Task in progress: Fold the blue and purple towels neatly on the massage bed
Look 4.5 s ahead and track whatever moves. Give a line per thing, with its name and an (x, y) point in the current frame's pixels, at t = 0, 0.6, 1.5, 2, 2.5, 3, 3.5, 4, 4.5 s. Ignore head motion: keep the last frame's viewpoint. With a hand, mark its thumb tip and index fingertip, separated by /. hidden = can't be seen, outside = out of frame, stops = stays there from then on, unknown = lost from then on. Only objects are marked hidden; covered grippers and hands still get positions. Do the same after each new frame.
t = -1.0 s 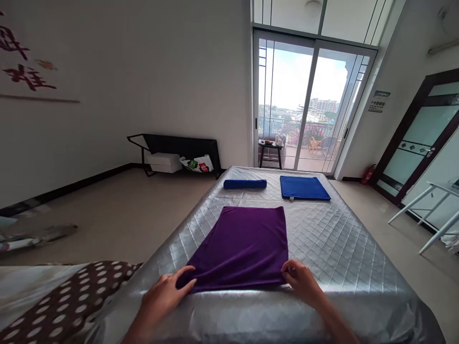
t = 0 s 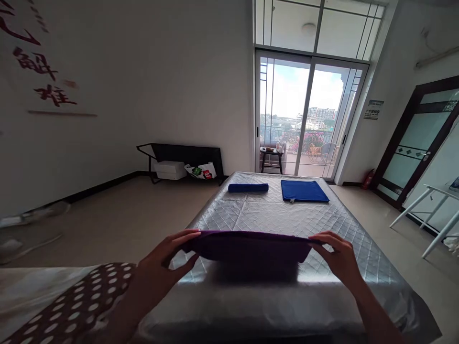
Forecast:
purple towel: (250, 247) (258, 255) (262, 212) (258, 235) (260, 239) stops
right hand: (310, 243)/(307, 239) (344, 225)/(335, 216) (298, 225)/(294, 224) (295, 261)/(289, 261) (282, 220)/(279, 215) (281, 214)/(285, 207) stops

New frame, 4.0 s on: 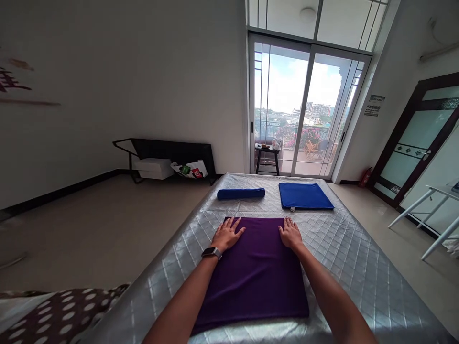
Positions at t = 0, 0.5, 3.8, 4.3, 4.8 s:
left hand: (243, 227)/(239, 218) (246, 225)/(240, 217) (241, 276)/(238, 258) (220, 278)/(220, 262) unknown
right hand: (279, 225)/(284, 217) (278, 225)/(284, 217) (282, 286)/(286, 265) (282, 288)/(286, 265) (279, 251)/(286, 238)

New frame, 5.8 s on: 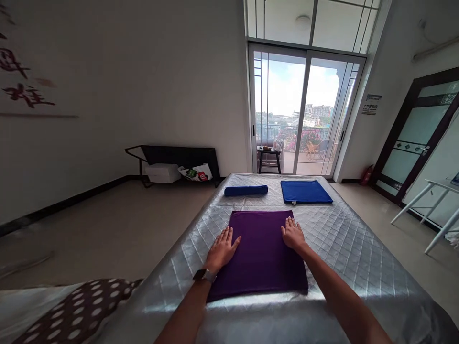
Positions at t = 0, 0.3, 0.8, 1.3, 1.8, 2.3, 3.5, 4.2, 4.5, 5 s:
left hand: (240, 237)/(231, 228) (239, 239)/(231, 229) (256, 225)/(254, 218) (241, 214)/(237, 209) (251, 227)/(248, 219) (241, 227)/(235, 219) (238, 245)/(229, 233) (266, 252)/(259, 237) (266, 264)/(266, 248) (217, 276)/(228, 265)
right hand: (281, 226)/(286, 217) (280, 216)/(285, 209) (280, 217)/(286, 210) (280, 217)/(286, 210) (280, 217)/(286, 210) (281, 222)/(286, 213) (283, 234)/(288, 224) (282, 256)/(288, 241) (282, 256)/(288, 241) (284, 261)/(290, 245)

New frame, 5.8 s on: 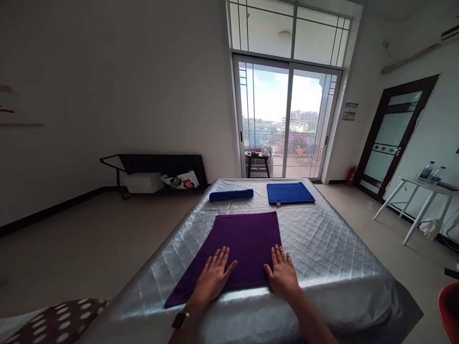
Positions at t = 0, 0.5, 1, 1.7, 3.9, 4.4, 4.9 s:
purple towel: (239, 248) (239, 248) (239, 248) (244, 249) (290, 194) stops
blue towel: (231, 195) (231, 195) (231, 195) (231, 195) (231, 195) (231, 194) (241, 201)
left hand: (228, 267)/(231, 255) (199, 273)/(200, 260) (294, 282)/(284, 275) unknown
right hand: (265, 263)/(271, 247) (268, 260)/(271, 246) (279, 217)/(278, 218) (281, 208)/(281, 210) unknown

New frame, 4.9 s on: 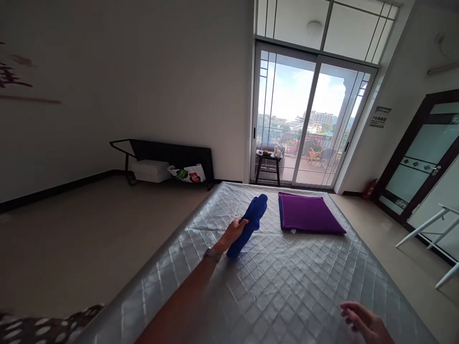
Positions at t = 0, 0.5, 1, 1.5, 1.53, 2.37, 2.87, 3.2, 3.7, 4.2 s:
blue towel: (248, 225) (273, 318) outside outside outside outside outside outside outside (271, 317)
left hand: (250, 217)/(250, 222) (263, 294)/(271, 290) outside outside outside outside outside outside outside (134, 243)/(147, 232)

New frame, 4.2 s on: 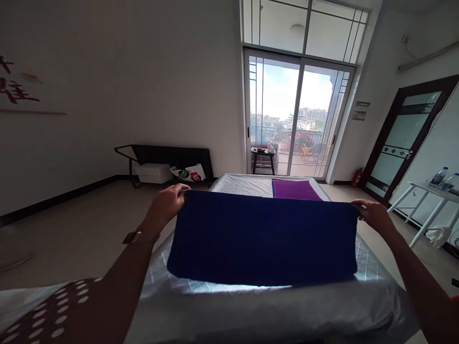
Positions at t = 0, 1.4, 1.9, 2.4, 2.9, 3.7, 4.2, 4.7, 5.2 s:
left hand: (184, 189)/(187, 188) (176, 276)/(184, 271) (202, 244)/(207, 240) (220, 223)/(218, 216) stops

